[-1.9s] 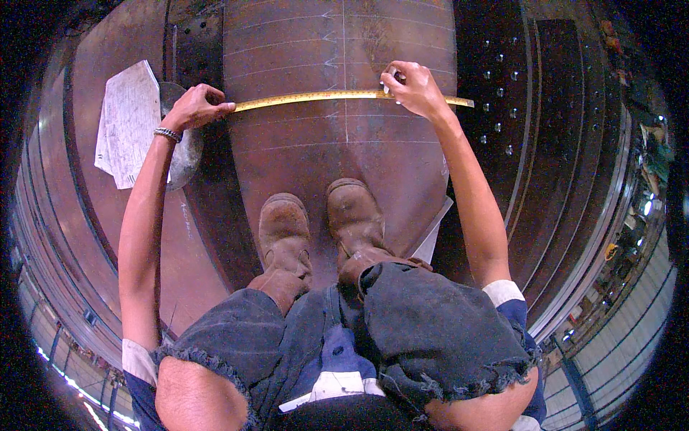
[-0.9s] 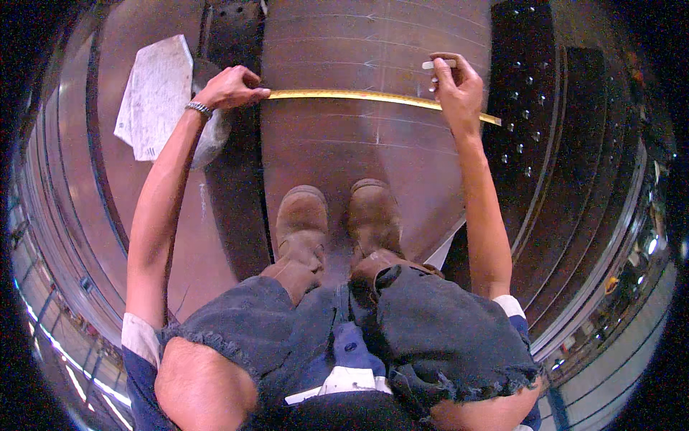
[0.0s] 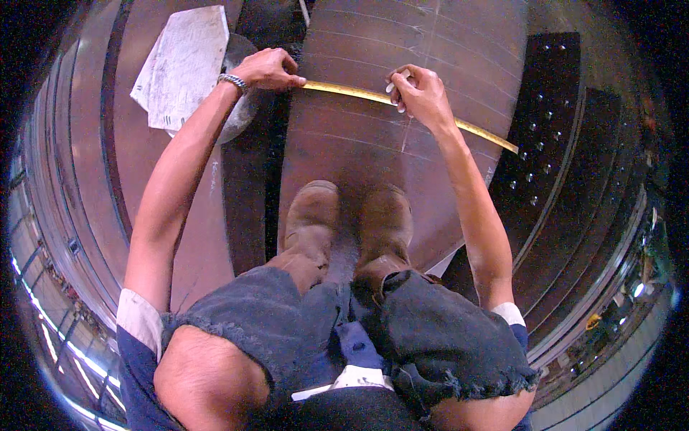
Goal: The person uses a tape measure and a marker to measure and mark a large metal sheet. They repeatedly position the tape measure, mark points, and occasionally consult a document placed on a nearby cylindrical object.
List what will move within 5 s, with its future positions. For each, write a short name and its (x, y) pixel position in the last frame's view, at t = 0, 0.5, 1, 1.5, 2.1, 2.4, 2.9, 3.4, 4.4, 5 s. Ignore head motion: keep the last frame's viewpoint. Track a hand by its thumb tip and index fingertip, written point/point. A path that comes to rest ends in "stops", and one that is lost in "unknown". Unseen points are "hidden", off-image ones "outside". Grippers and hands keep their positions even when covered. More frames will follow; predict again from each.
yellow tape measure: (382, 98) (376, 96) (376, 97) (375, 96) (378, 96) (377, 96) (384, 98) (387, 98) (401, 100) (399, 101)
white chalk marker: (394, 85) (385, 88) (383, 89) (383, 90) (388, 83) (383, 89) (391, 64) (397, 108) hidden hidden
right hand: (397, 74)/(392, 80) (384, 77)/(383, 84) (381, 79)/(382, 86) (381, 78)/(383, 86) (389, 73)/(386, 77) (382, 79)/(381, 85) (389, 62)/(390, 59) (402, 105)/(401, 104) (356, 156)/(354, 158) (350, 160)/(352, 158)

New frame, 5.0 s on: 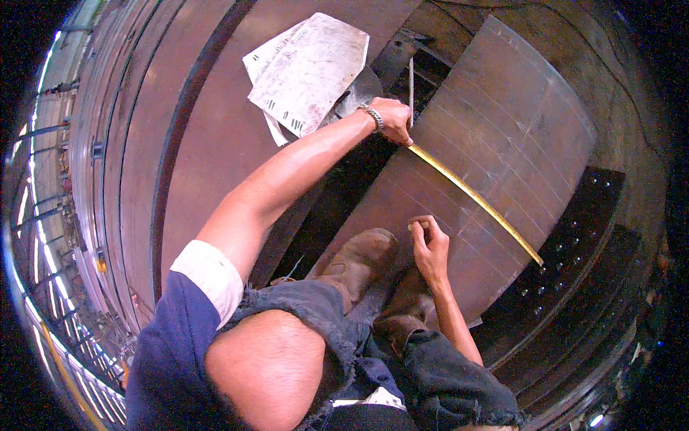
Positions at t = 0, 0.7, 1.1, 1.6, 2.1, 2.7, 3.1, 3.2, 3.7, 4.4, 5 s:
left hand: (410, 145)/(399, 131) (399, 140)/(387, 122) (399, 141)/(385, 119) (401, 142)/(387, 121) (399, 140)/(386, 119) (398, 138)/(388, 118) (400, 138)/(387, 121) (398, 138)/(387, 120) (398, 138)/(386, 121) (398, 138)/(386, 117) (397, 138)/(382, 126)
right hand: (416, 224)/(417, 223) (434, 219)/(433, 220) (535, 226)/(529, 225) (527, 227)/(524, 227) (523, 222)/(521, 223) stops

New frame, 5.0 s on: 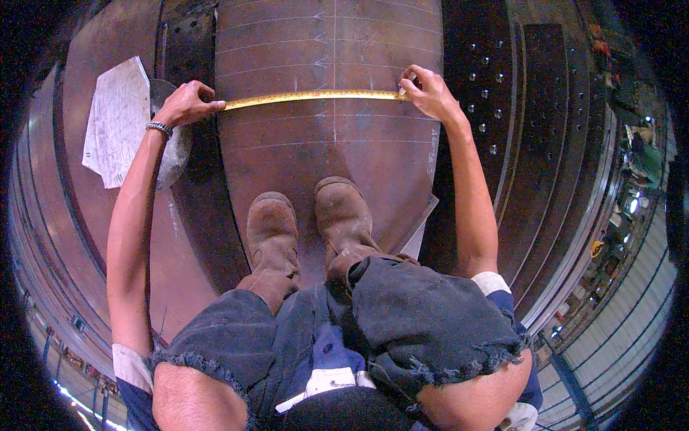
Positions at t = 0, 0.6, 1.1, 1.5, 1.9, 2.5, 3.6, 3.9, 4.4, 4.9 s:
white chalk marker: (404, 89) (403, 91) (413, 76) (404, 89) (403, 89) (429, 71) (429, 69) (431, 72) (421, 75) (427, 70)
right hand: (401, 80)/(405, 80) (399, 80)/(403, 79) (414, 69)/(415, 70) (402, 80)/(403, 81) (402, 79)/(404, 80) (433, 68)/(437, 70) (398, 85)/(428, 64) (398, 86)/(435, 65) (397, 82)/(434, 65) (404, 87)/(439, 71)

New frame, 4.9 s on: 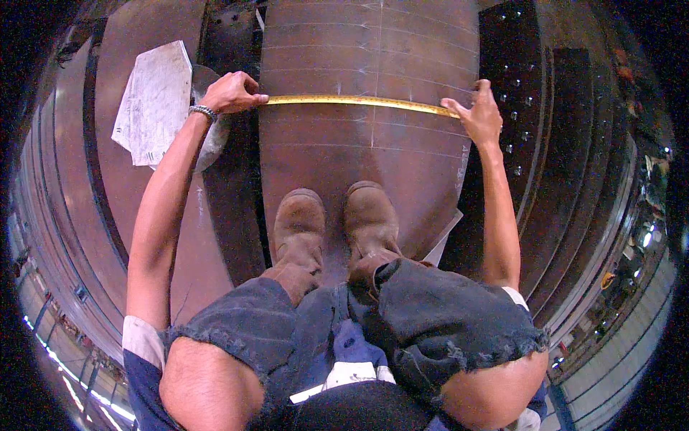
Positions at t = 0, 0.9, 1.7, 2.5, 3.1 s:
white chalk marker: (462, 87) (474, 80) (445, 98) (436, 104) (436, 104)
right hand: (440, 101)/(474, 89) (443, 92)/(475, 79) (449, 95)/(448, 95) (437, 95)/(435, 99) (435, 95)/(433, 100)

